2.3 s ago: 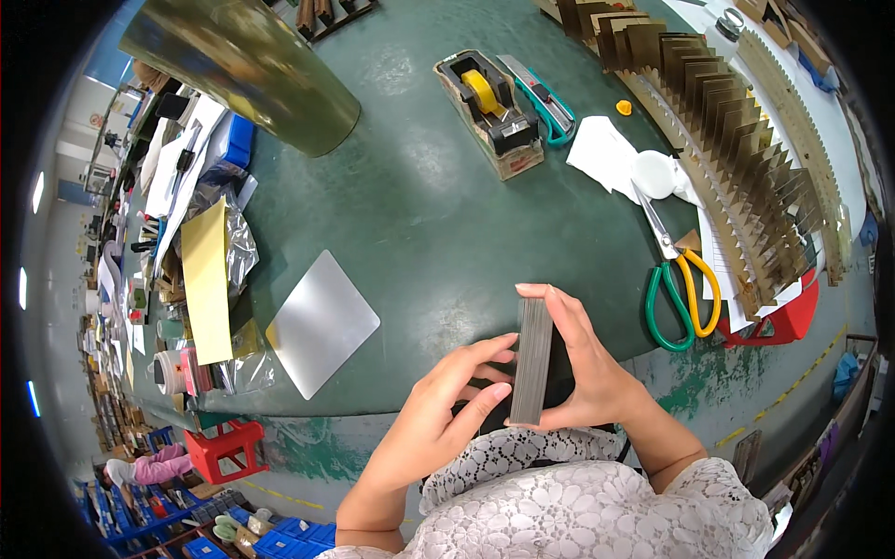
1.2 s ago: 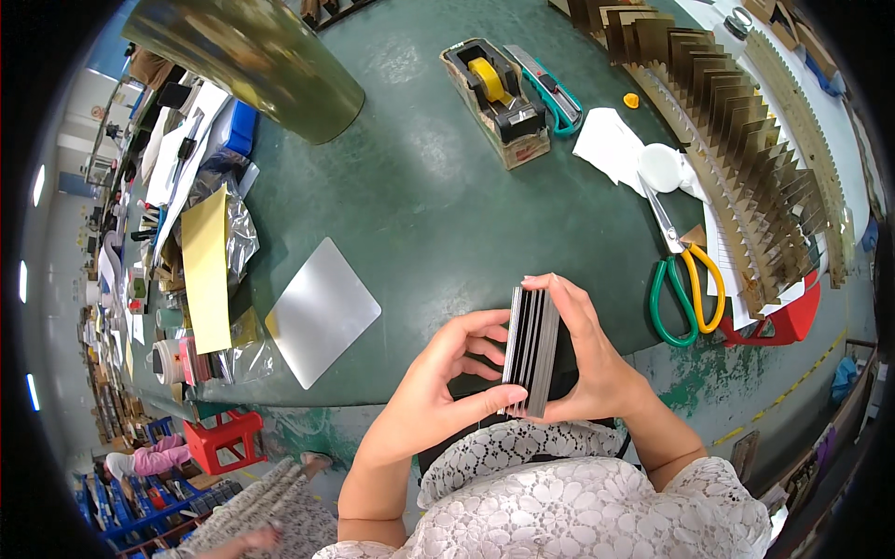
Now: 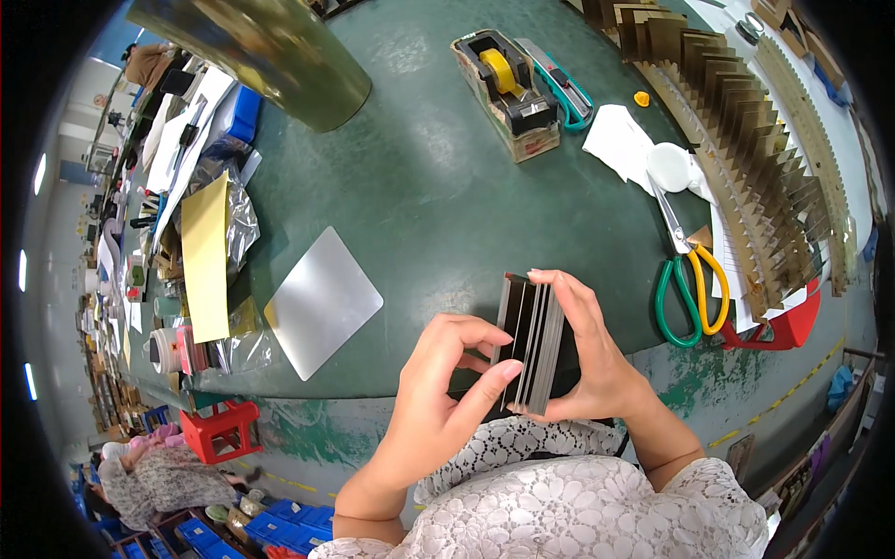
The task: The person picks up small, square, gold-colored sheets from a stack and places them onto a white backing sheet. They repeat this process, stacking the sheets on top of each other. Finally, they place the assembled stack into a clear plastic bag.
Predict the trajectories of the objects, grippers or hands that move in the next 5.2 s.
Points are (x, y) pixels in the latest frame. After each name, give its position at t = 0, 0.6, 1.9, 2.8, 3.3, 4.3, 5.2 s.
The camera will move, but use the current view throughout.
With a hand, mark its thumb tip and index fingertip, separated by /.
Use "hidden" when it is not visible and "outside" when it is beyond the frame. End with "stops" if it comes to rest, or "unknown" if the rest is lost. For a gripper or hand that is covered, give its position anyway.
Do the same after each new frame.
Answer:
stack of square gold sheets: (531, 347) (535, 347) (528, 349) (479, 319) (493, 322) (480, 337) (496, 341)
left hand: (515, 372)/(500, 333) (409, 321)/(426, 335) (503, 377)/(508, 334) (480, 329)/(470, 309) (459, 339)/(467, 318) (452, 331)/(468, 288) (461, 353)/(462, 304)
right hand: (522, 405)/(544, 280) (519, 405)/(547, 274) (515, 401)/(538, 274) (472, 375)/(483, 248) (521, 335)/(511, 323) (534, 319)/(513, 285) (500, 367)/(495, 323)

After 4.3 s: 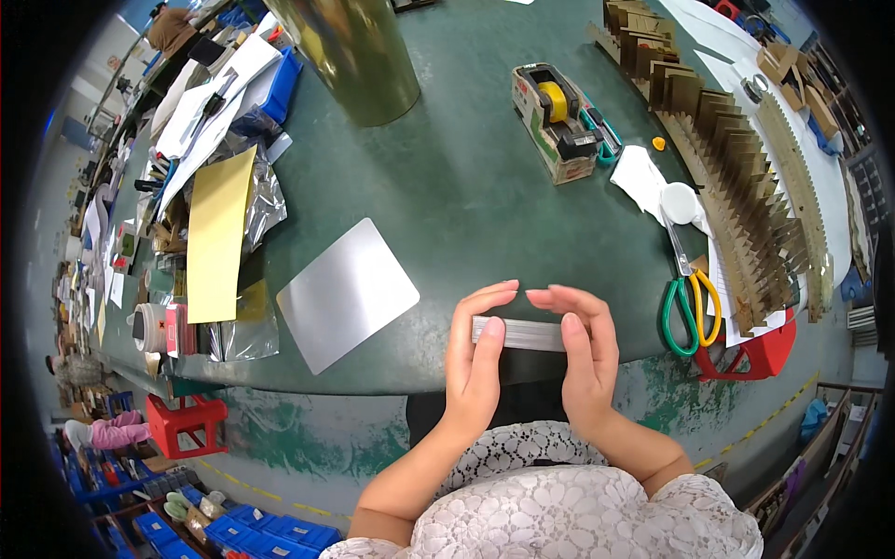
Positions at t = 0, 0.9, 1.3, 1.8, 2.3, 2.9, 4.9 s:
stack of square gold sheets: (520, 334) (528, 342) (544, 337) (550, 359) (548, 381) (532, 400) (533, 370)
clear plastic bag: (249, 326) (249, 326) (249, 326) (249, 326) (282, 323) (509, 312) (456, 326)
left hand: (497, 327)/(508, 289) (491, 353)/(498, 305) (498, 346)/(506, 314) (493, 329)/(494, 311) (293, 329)/(279, 321) (492, 391)/(498, 376) (479, 387)/(485, 362)
right hand: (571, 320)/(553, 288) (531, 366)/(531, 323) (551, 357)/(536, 321) (576, 363)/(559, 348) (569, 385)/(551, 367) (538, 404)/(522, 395) (554, 381)/(542, 362)

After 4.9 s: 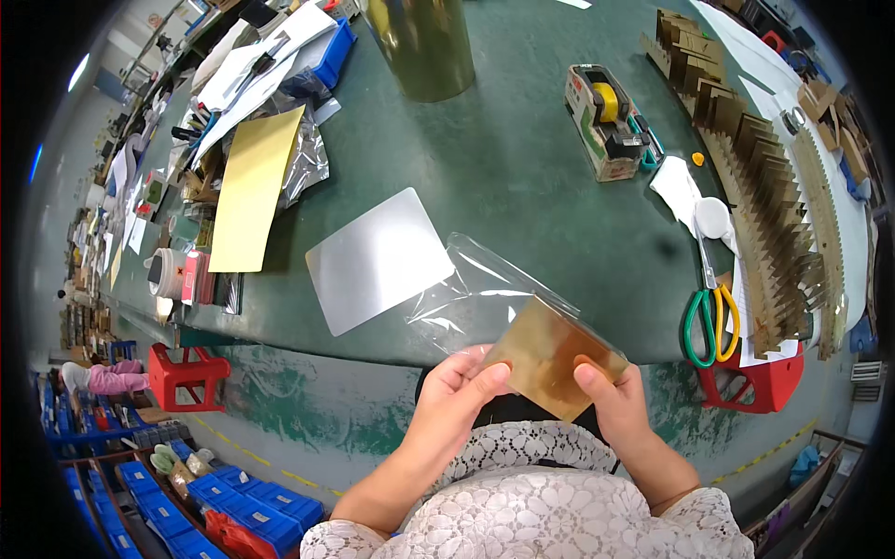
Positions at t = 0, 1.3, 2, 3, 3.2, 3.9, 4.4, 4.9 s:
stack of square gold sheets: (555, 358) (564, 356) (556, 357) (550, 353) (549, 353) (544, 357) (542, 336) (540, 282)
clear plastic bag: (487, 303) (564, 356) (557, 354) (551, 346) (555, 350) (534, 367) (404, 152) (438, 174)
left hand: (501, 367)/(508, 345) (510, 368)/(527, 329) (498, 362)/(527, 329) (497, 359)/(523, 324) (504, 359)/(525, 322) (416, 296)/(388, 252) (349, 155)/(353, 161) (503, 252)/(530, 250)
right hand: (575, 372)/(564, 353) (581, 356)/(574, 319) (580, 359)/(567, 329) (565, 360)/(555, 297) (561, 356)/(553, 293) (558, 354)/(546, 322) (558, 341)/(544, 312) (534, 315)/(544, 286)

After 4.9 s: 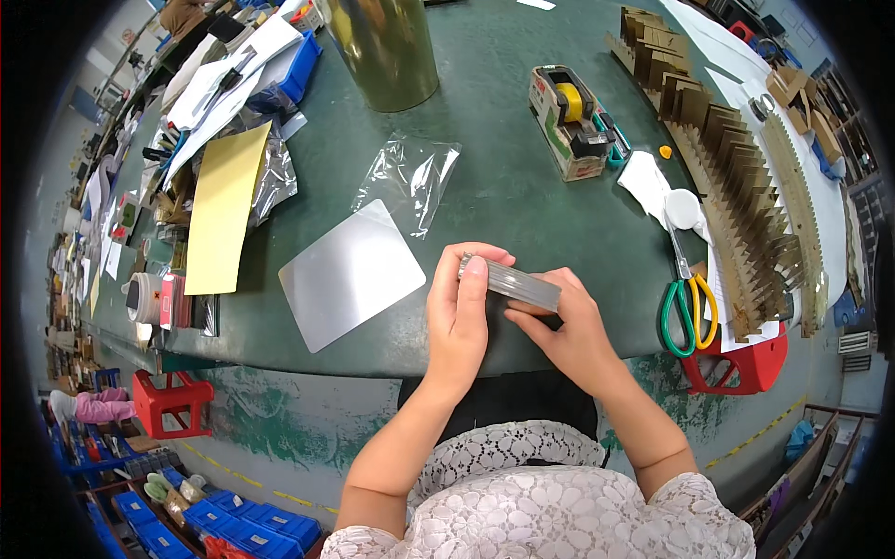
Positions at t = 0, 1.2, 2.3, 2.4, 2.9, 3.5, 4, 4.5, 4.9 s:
stack of square gold sheets: (513, 285) (512, 291) (518, 281) (518, 282) (524, 295) (514, 290) (524, 297) (496, 300) (495, 296)
clear plastic bag: (407, 184) (407, 184) (407, 184) (407, 184) (407, 184) (407, 184) (407, 184) (407, 184) (390, 153)
thin bunch of square gold sheets: hidden (505, 258) (538, 330) (516, 318) hidden hidden hidden hidden hidden
left hand: (474, 258)/(501, 254) (477, 264)/(488, 211) (452, 243)/(506, 258) (436, 244)/(509, 255) (478, 254)/(508, 269) (467, 254)/(503, 279) (463, 266)/(506, 285) (368, 230)/(371, 203) (378, 212)/(376, 200)
right hand: (510, 318)/(517, 288) (540, 272)/(531, 256) (570, 356)/(570, 336) (553, 343)/(548, 324) (538, 324)/(559, 279) (538, 285)/(541, 233) (536, 322)/(545, 293) (526, 323)/(532, 293) (522, 320)/(531, 290)

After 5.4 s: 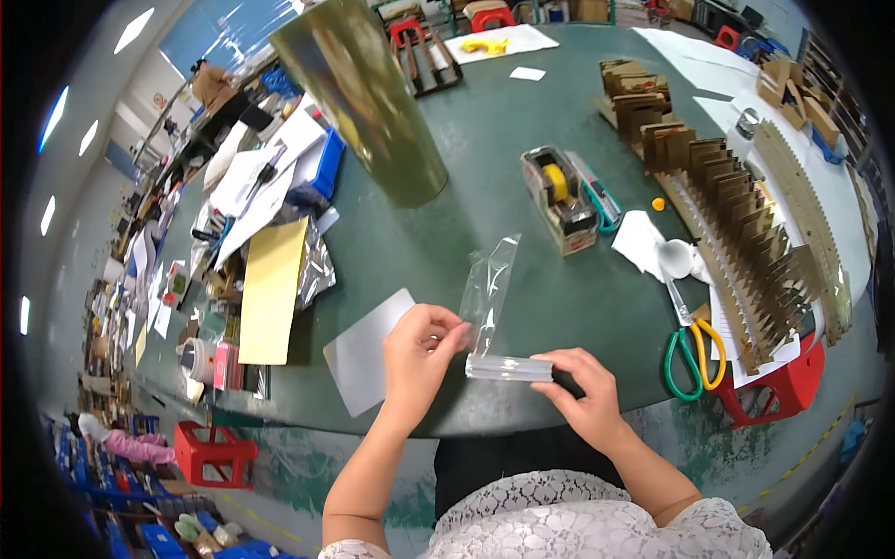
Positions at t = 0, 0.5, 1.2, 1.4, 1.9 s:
clear plastic bag: (488, 291) (463, 290) (445, 328) (450, 330) (431, 350)
left hand: (459, 328)/(454, 324) (453, 339)/(455, 324) (477, 390)/(475, 379) (456, 387)/(458, 377) (478, 388)/(454, 333)

